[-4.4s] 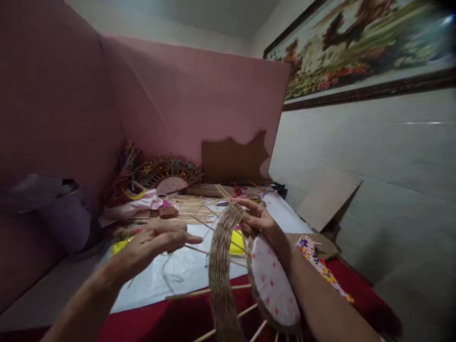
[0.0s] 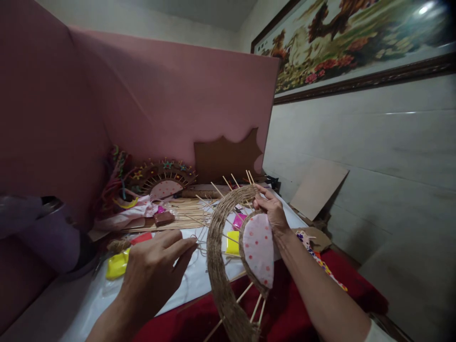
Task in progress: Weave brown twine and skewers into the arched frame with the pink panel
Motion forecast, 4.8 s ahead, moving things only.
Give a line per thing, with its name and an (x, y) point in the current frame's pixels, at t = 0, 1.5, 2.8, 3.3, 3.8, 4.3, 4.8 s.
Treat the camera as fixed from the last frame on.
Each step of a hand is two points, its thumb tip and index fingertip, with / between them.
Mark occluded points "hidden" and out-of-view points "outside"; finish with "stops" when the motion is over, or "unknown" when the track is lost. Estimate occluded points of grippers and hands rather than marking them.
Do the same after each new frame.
arched twine and skewer frame with pink panel: (238, 252) (242, 230) (247, 215) (247, 223) (248, 215) (246, 214) (245, 211)
loose strand of brown twine: (197, 245) (207, 246) (207, 244) (210, 248) (210, 253) (192, 274) (193, 276)
left hand: (192, 243)/(194, 247) (206, 251)/(206, 269) (201, 253)/(207, 249) (201, 248)/(200, 250) (210, 264)/(215, 262) (180, 289)/(188, 289) (176, 304)/(191, 286)
right hand: (256, 194)/(254, 186) (268, 194)/(267, 188) (276, 191)/(276, 194) (265, 198)/(268, 203) (271, 196)/(274, 203) (274, 192)/(276, 195) (282, 188)/(284, 185)

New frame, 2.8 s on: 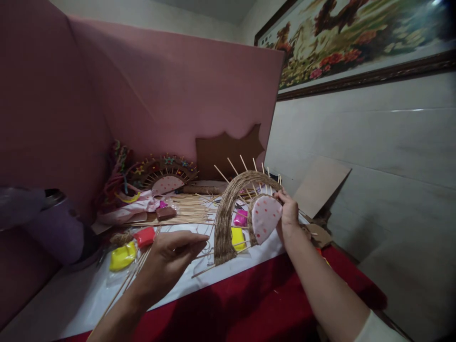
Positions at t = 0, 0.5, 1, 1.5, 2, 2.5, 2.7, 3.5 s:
arched twine and skewer frame with pink panel: (248, 211) (248, 219) (250, 211) (247, 210) (246, 207) (250, 200) (246, 201) (227, 203)
loose strand of brown twine: (209, 237) (213, 242) (213, 247) (194, 268) (196, 269) (206, 264) (207, 263) (215, 248)
left hand: (204, 246)/(209, 243) (203, 241)/(203, 243) (212, 257)/(217, 256) (183, 281)/(191, 281) (179, 295)/(193, 278) (201, 276)/(204, 274) (204, 265)/(205, 267) (186, 229)/(178, 223)
right hand: (277, 187)/(278, 190) (267, 194)/(270, 199) (272, 192)/(276, 199) (276, 188)/(278, 191) (285, 185)/(286, 182) (284, 190)/(286, 192) (278, 191)/(281, 198) (257, 206)/(260, 207)

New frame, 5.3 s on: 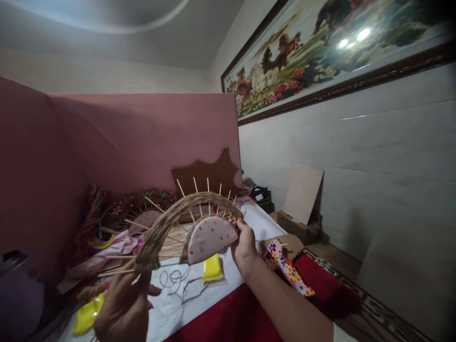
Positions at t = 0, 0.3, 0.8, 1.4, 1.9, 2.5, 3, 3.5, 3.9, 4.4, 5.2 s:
arched twine and skewer frame with pink panel: (196, 226) (180, 226) (161, 222) (159, 312) (157, 321) (148, 323) (147, 326) (152, 325) (156, 324) (154, 325) (151, 327)
loose strand of brown twine: (177, 282) (177, 282) (177, 282) (182, 266) (186, 279) (154, 246) (160, 249) (162, 242) (165, 237) (168, 231) (168, 241)
left hand: (152, 272)/(149, 270) (127, 259)/(120, 253) (104, 238)/(105, 230) (128, 240)/(127, 240) (136, 245)/(129, 256) (144, 247)/(146, 262) (151, 252)/(153, 261) (152, 254)/(161, 247) (153, 255)/(159, 238) (155, 255)/(160, 245) (151, 254)/(157, 251)
right hand: (236, 218)/(238, 223) (224, 225)/(228, 228) (204, 242)/(211, 232) (195, 251)/(183, 273) (193, 280)/(192, 289) (141, 270)/(144, 265) (158, 248)/(172, 255) (162, 245)/(172, 245) (159, 243)/(171, 242) (166, 233)/(178, 232) (168, 244)/(179, 242)

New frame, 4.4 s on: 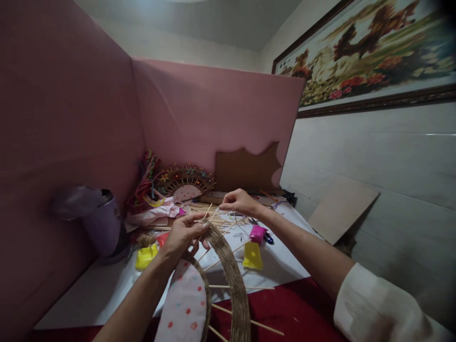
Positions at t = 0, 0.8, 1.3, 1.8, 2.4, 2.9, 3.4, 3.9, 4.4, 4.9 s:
loose strand of brown twine: (219, 207) (225, 216) (223, 225) (221, 229) (225, 239) (229, 244) (226, 239) (228, 247) (238, 255) (238, 260)
left hand: (211, 225)/(209, 217) (208, 223)/(208, 221) (205, 223)/(205, 223) (208, 227)/(204, 230) (206, 226)/(207, 226) (204, 223)/(204, 223) (201, 220)/(204, 219) (194, 215)/(199, 214) (192, 217)/(193, 216) (195, 219)/(194, 219)
right hand: (217, 208)/(225, 211) (224, 219)/(230, 220) (221, 231)/(226, 231) (219, 235)/(224, 237) (227, 240)/(231, 245) (240, 249)/(232, 252) (232, 245)/(226, 241) (235, 258)/(225, 249) (253, 262)/(240, 262) (246, 273)/(240, 267)

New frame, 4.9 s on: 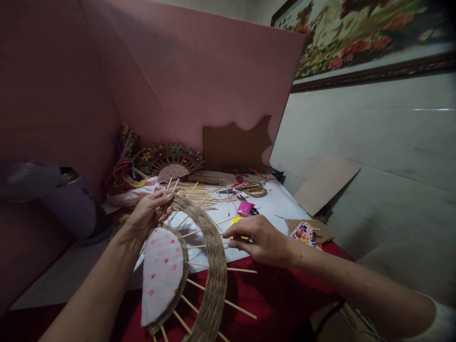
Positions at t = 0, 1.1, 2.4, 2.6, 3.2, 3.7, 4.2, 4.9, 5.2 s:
arched twine and skewer frame with pink panel: (188, 264) (199, 257) (194, 250) (194, 252) (185, 242) (184, 241) stops
loose strand of brown twine: (223, 235) (236, 226) (237, 241) (235, 241) (234, 250) (233, 240) (229, 243) (245, 258) (243, 260)
left hand: (178, 198)/(178, 198) (210, 222)/(212, 215) (191, 210)/(199, 202) (189, 212)/(198, 206) (175, 204)/(178, 195) (175, 200)/(175, 188) unknown
right hand: (230, 246)/(224, 240) (243, 231)/(235, 230) (246, 248)/(237, 249) (251, 254)/(237, 249) (244, 257)/(239, 259) (245, 243)/(234, 245) (246, 254)/(229, 251) (257, 274)/(251, 278) (254, 271)/(243, 273)

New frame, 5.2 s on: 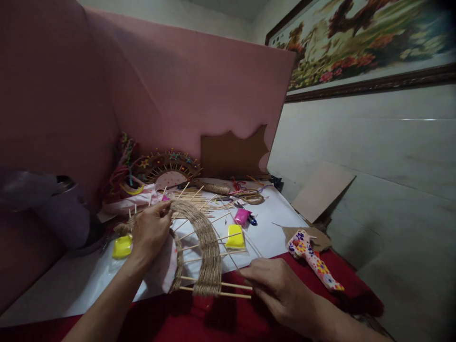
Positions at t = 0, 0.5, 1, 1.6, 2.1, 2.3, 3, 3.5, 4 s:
roll of brown twine: (213, 186) (213, 186) (213, 186) (220, 181) (213, 180) (211, 180) (209, 179) (220, 171) (224, 176)
loose strand of brown twine: (239, 270) (237, 269) (239, 237) (227, 208) (241, 205) (247, 212) (279, 236) (264, 232) (253, 230)
left hand: (172, 209)/(171, 202) (176, 222)/(177, 218) (225, 240)/(227, 238) (220, 188)/(220, 184) unknown
right hand: (250, 282)/(238, 284) (252, 278)/(238, 279) (249, 241)/(240, 239) (223, 197)/(223, 196) (242, 205)/(242, 209) (249, 210)/(250, 215) (294, 238)/(293, 243) unknown

